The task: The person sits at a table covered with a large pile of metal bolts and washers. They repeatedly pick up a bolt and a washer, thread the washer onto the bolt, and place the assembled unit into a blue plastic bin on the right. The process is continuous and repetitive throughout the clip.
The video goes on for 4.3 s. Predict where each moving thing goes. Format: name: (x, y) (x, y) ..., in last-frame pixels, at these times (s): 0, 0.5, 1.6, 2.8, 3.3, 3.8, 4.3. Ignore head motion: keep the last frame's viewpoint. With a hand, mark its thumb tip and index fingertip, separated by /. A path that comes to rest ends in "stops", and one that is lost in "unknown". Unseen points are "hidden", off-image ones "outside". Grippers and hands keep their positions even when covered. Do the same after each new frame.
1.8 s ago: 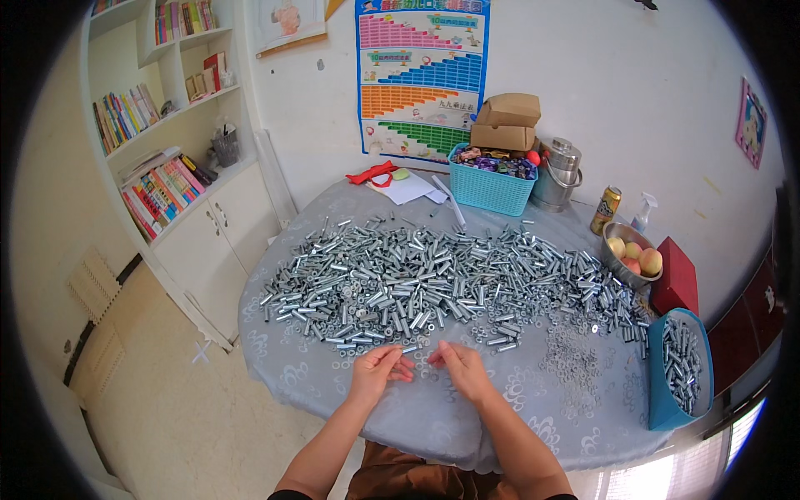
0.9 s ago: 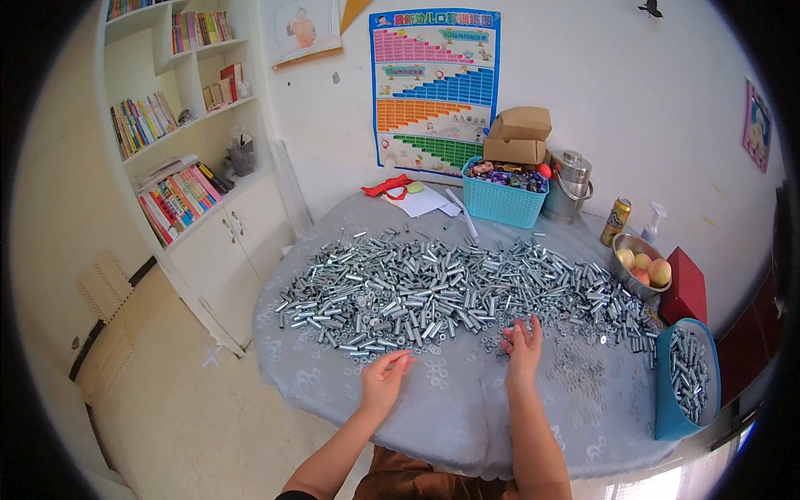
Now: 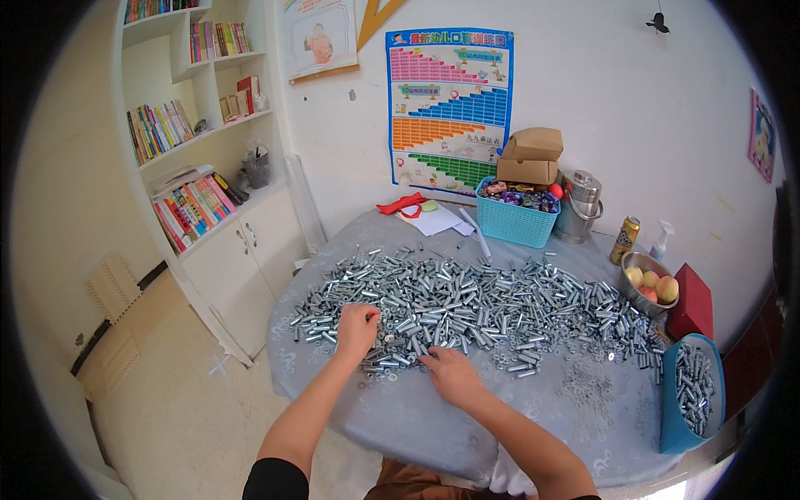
silver expansion bolt: hidden (413, 318) (428, 367) (421, 375) (430, 380) (442, 370) (436, 370)
left hand: (377, 316)/(376, 314) (414, 317)/(405, 316) (426, 364)/(427, 366) (417, 366)/(424, 362) (425, 368)/(433, 367) stops
right hand: (433, 372)/(424, 358) (448, 375)/(445, 364) (451, 374)/(444, 364) (448, 387)/(453, 380) (447, 377)/(446, 373) (453, 370)/(452, 366) (489, 366)/(492, 364)

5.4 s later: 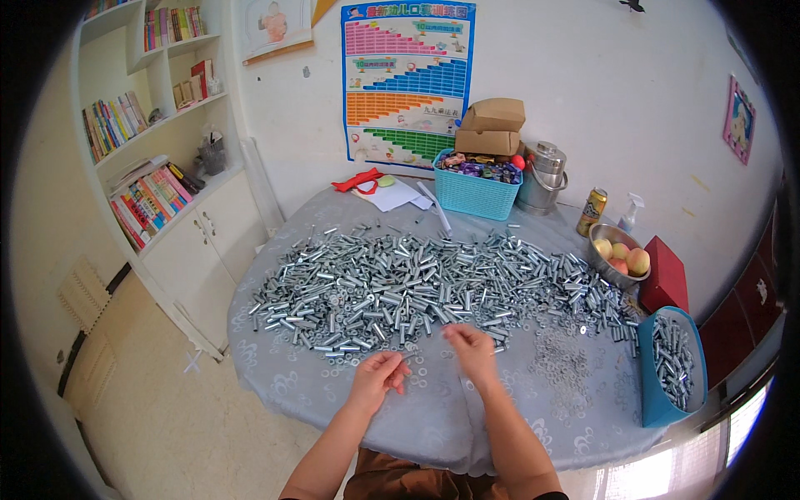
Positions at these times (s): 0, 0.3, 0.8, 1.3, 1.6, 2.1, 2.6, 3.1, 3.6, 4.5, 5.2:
silver expansion bolt: hidden hidden hidden hidden hidden hidden hidden hidden hidden (403, 300) (404, 339)
left hand: (396, 356)/(402, 361) (392, 354)/(399, 361) (392, 353)/(399, 361) (393, 355)/(399, 360) (400, 359)/(405, 360) (391, 354)/(398, 357) (397, 357)/(403, 355) (383, 349)/(390, 348) (378, 344)/(383, 345) (407, 303)/(401, 300) (394, 334)/(390, 334)
right hand: (449, 334)/(447, 331) (469, 336)/(472, 330) (441, 338)/(442, 337) (422, 356)/(423, 345) (423, 351)/(428, 355) (429, 341)/(421, 356) (419, 352)/(413, 346) (499, 319)/(506, 304) (454, 339)/(451, 332) (451, 332)/(454, 326) (429, 343)/(432, 333)

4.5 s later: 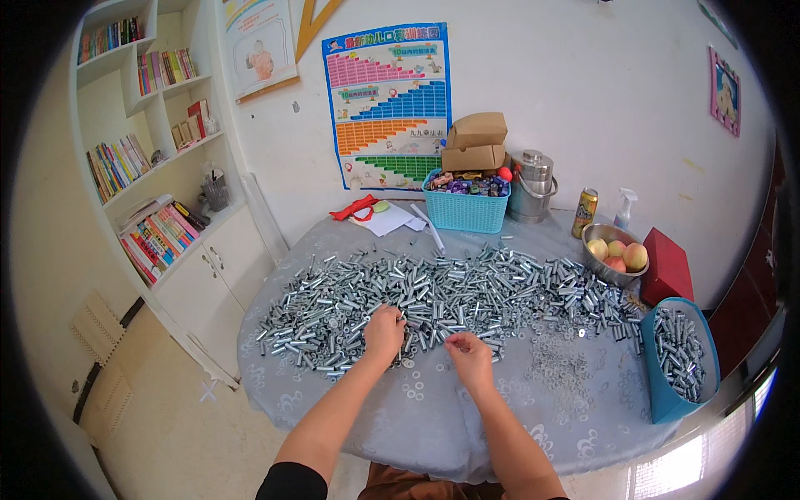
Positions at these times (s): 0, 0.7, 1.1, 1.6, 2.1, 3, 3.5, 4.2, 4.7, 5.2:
silver expansion bolt: (400, 319) (402, 356) (408, 357) (411, 354) (409, 355) (406, 355) (405, 353) (416, 358) stops
left hand: (404, 322)/(398, 319) (391, 352)/(388, 352) (397, 358)/(401, 357) (399, 358)/(401, 357) (396, 358)/(398, 357) (395, 358)/(397, 358) (393, 357)/(396, 357) (402, 361)/(404, 361) stops
right hand: (448, 346)/(451, 340) (425, 358)/(427, 348) (428, 358)/(429, 348) (439, 355)/(440, 344) (438, 360)/(441, 356) (451, 339)/(452, 332) (461, 353)/(461, 347) (436, 356)/(439, 349) (467, 340)/(469, 337) (454, 356)/(458, 349)

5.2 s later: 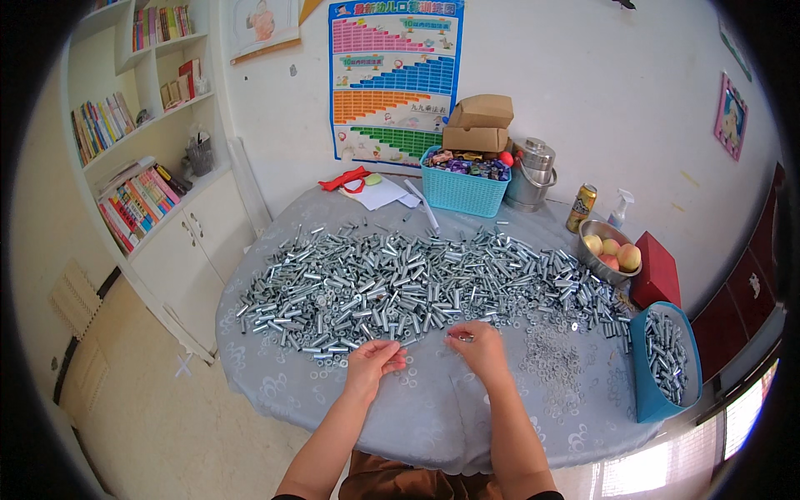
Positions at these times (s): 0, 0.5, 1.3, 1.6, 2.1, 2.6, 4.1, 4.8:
silver expansion bolt: (408, 343) (413, 348) (406, 342) (412, 347) (483, 316) hidden hidden hidden
silver expansion bolt: hidden hidden hidden hidden hidden hidden (407, 340) (387, 326)
left hand: (394, 345)/(396, 345) (397, 348)/(399, 346) (392, 344)/(393, 343) (400, 347)/(401, 343) (371, 334)/(373, 333) (365, 316)/(364, 314) (396, 338)/(398, 333) (372, 329)/(375, 324)
right hand: (449, 342)/(452, 334) (430, 344)/(432, 342) (436, 332)/(426, 339) (428, 343)/(422, 338) (484, 322)/(482, 312) (431, 336)/(429, 322) (421, 350)/(419, 337) (411, 364)/(415, 356)

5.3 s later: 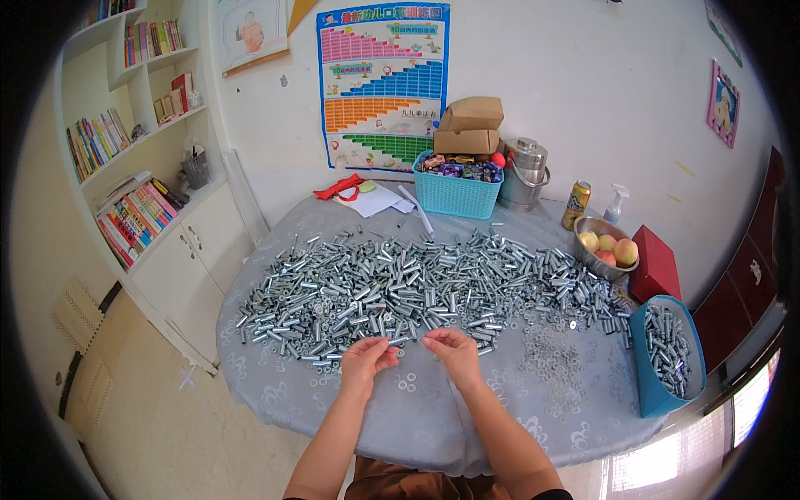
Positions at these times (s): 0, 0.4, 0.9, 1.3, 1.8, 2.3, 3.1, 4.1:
right hand: (424, 343)/(426, 337) (425, 341)/(425, 334) (437, 336)/(438, 331) (473, 364)/(476, 357) (451, 349)/(455, 344) (430, 348)/(433, 343) (458, 337)/(457, 329) (428, 348)/(428, 342)

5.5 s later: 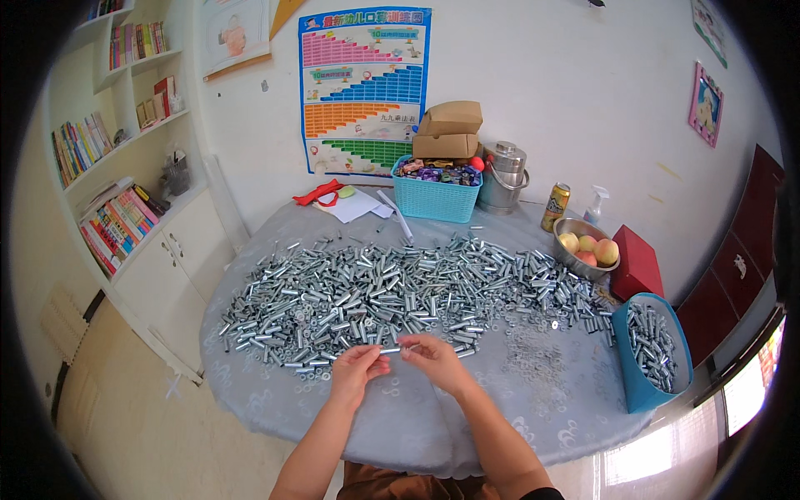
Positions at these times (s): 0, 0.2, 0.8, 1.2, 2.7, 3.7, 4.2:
silver expansion bolt: (390, 351) (392, 351) (468, 321) hidden hidden hidden hidden
silver expansion bolt: hidden hidden hidden hidden (368, 341) (384, 345) (395, 356)
silver metal sleeve: hidden hidden hidden (415, 333) (405, 339) (403, 342) (403, 353)
left hand: (374, 350)/(379, 348) (378, 351)/(382, 347) (347, 339)/(349, 337) (365, 343)/(364, 340) (362, 344)/(359, 336) (372, 344)/(377, 344) (388, 354)/(394, 352)
right hand: (407, 348)/(403, 344) (405, 353)/(402, 346) (477, 325)/(475, 314) (422, 344)/(415, 336) (412, 343)/(412, 335) (409, 347)/(409, 337) (406, 356)/(404, 345)

